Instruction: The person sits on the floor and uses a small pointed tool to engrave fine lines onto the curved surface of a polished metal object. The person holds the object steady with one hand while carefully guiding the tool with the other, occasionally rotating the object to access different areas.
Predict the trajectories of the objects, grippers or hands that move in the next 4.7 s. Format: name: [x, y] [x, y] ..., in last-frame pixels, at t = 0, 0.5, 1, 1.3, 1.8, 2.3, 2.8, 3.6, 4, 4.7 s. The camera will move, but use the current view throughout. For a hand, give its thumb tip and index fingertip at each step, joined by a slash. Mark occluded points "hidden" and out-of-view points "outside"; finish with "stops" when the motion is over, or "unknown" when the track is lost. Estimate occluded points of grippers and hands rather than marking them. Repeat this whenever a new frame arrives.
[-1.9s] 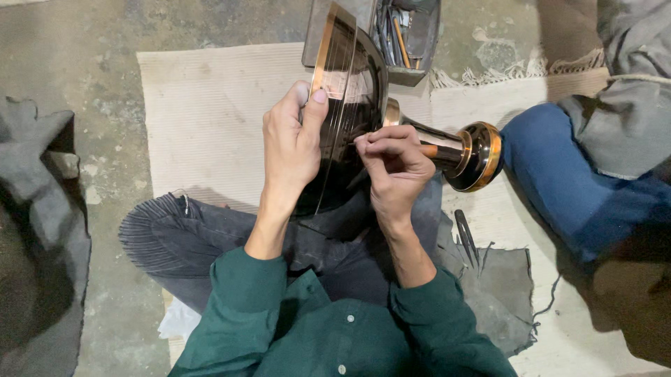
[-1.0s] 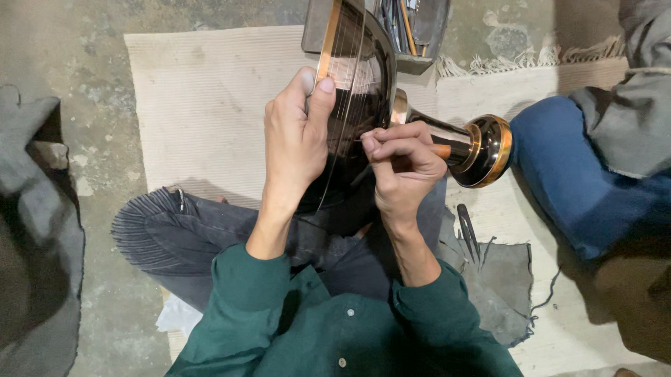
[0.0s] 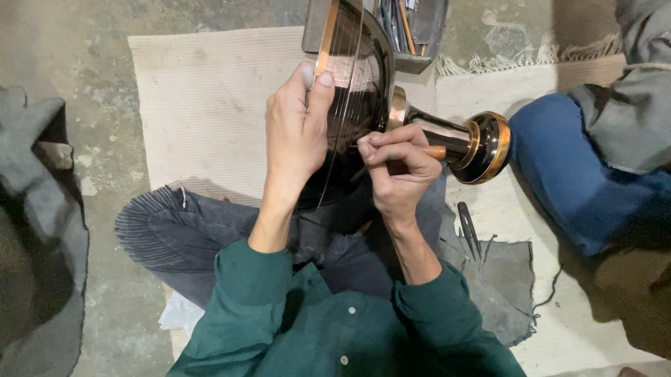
polished dark metal vase with gold bands: [374, 106] [376, 106] [375, 112] [372, 110] [380, 114] [373, 141] [374, 124] [366, 116] [369, 110] [372, 110]
orange-handled engraving tool: [407, 150] [404, 156] [460, 164] [529, 188] [521, 172] [526, 190] [432, 135] [407, 128] [409, 126] [413, 130]
left hand: [325, 70]/[319, 95] [326, 69]/[324, 94] [324, 76]/[324, 98] [321, 105]/[331, 106] [336, 172]/[317, 190] [326, 143]/[328, 171] [331, 170]/[327, 161] [325, 181]/[322, 183] [325, 179]/[322, 182] [325, 170]/[319, 182]
right hand: [363, 143]/[370, 157] [361, 149]/[368, 162] [435, 160]/[443, 157] [509, 170]/[524, 158] [511, 152]/[512, 145] [509, 171]/[517, 163] [394, 131]/[405, 118] [369, 125]/[379, 113] [367, 123]/[374, 123] [368, 128]/[375, 136]

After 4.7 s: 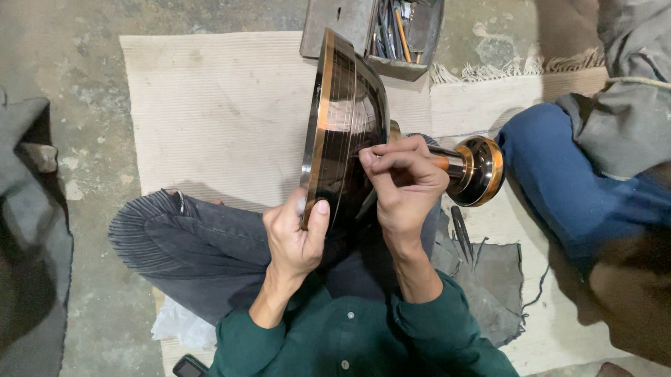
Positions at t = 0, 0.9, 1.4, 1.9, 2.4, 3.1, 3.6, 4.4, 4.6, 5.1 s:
polished dark metal vase with gold bands: [369, 138] [374, 136] [377, 134] [380, 130] [380, 126] [385, 124] [389, 126] [370, 156] [370, 150] [369, 149]
orange-handled engraving tool: [409, 160] [410, 165] [411, 166] [410, 167] [409, 168] [408, 168] [412, 163] [405, 128] [407, 125] [409, 130]
left hand: [323, 198]/[317, 207] [324, 183]/[318, 191] [329, 169]/[323, 179] [331, 149]/[325, 161] [334, 136]/[323, 155] [341, 111]/[325, 137] [334, 131]/[327, 143] [330, 188]/[333, 178] [329, 190]/[330, 193] [331, 186]/[332, 186]
right hand: [366, 156]/[373, 165] [365, 159]/[373, 170] [367, 160]/[375, 171] [366, 160]/[373, 171] [366, 160]/[372, 173] [366, 159]/[372, 172] [371, 154]/[377, 165] [365, 131]/[376, 135] stops

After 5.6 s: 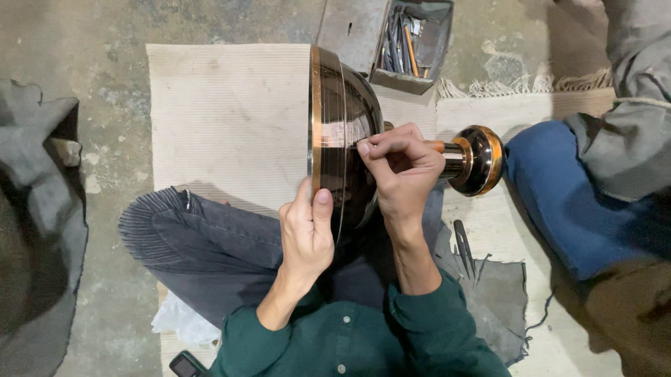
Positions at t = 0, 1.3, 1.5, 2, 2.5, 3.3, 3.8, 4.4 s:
polished dark metal vase with gold bands: [364, 150] [369, 142] [369, 140] [368, 140] [370, 138] [378, 131] [384, 126] [368, 137]
orange-handled engraving tool: [405, 147] [407, 168] [407, 171] [406, 175] [406, 177] [413, 162] [422, 151] [518, 175]
left hand: [324, 187]/[329, 181] [328, 186]/[330, 182] [327, 186]/[331, 179] [327, 182]/[331, 178] [328, 174]/[332, 171] [338, 135]/[343, 134] [353, 120]/[353, 125] [319, 147]/[323, 164]
right hand: [361, 145]/[372, 151] [366, 163]/[374, 175] [365, 169]/[375, 179] [364, 174]/[373, 185] [364, 174]/[374, 186] [369, 156]/[379, 169] [382, 146]/[392, 159] [488, 175]/[508, 145]

